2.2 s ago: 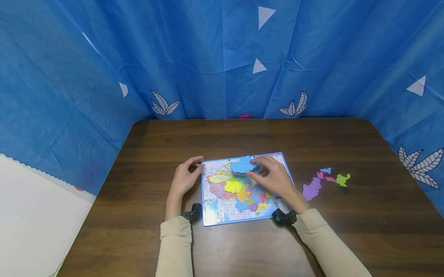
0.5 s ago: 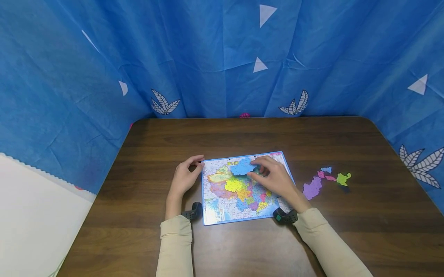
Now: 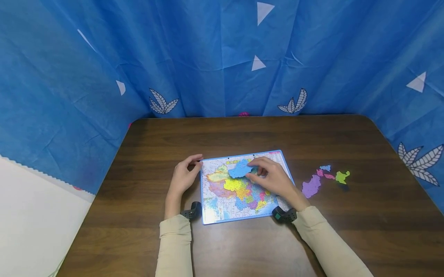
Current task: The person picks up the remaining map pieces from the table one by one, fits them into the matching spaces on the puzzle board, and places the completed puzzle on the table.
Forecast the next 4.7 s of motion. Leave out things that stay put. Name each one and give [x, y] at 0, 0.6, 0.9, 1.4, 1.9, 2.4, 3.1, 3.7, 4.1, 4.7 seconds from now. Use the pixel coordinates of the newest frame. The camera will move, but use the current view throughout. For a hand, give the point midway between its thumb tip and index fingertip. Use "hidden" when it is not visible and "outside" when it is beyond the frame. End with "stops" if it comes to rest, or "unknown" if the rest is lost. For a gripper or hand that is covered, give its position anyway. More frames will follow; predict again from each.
large blue map puzzle piece: [240, 169] [240, 172] [240, 171] [239, 170] [236, 169] [233, 169] [230, 166] [224, 169] stops
right hand: [247, 173] [246, 175] [246, 175] [246, 174] [243, 173] [239, 172] [235, 169] [229, 171] stops

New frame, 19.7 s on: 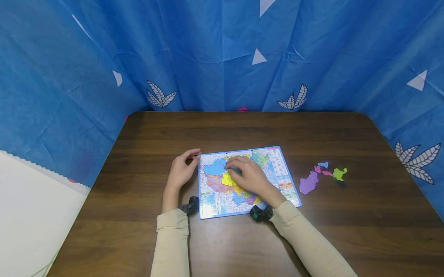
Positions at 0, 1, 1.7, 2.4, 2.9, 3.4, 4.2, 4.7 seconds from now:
large purple map puzzle piece: [309, 182] [309, 182] [309, 182] [309, 182] [309, 182] [309, 182] [309, 182] [319, 174]

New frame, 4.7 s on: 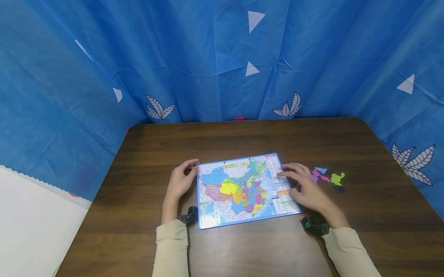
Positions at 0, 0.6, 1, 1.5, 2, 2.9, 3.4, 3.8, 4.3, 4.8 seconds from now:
large purple map puzzle piece: [313, 178] [304, 183] [301, 177] [302, 175] [299, 173] [293, 177] [293, 177] [292, 174] stops
right hand: [284, 185] [297, 182] [298, 179] [304, 177] [303, 176] [288, 179] [289, 178] stops

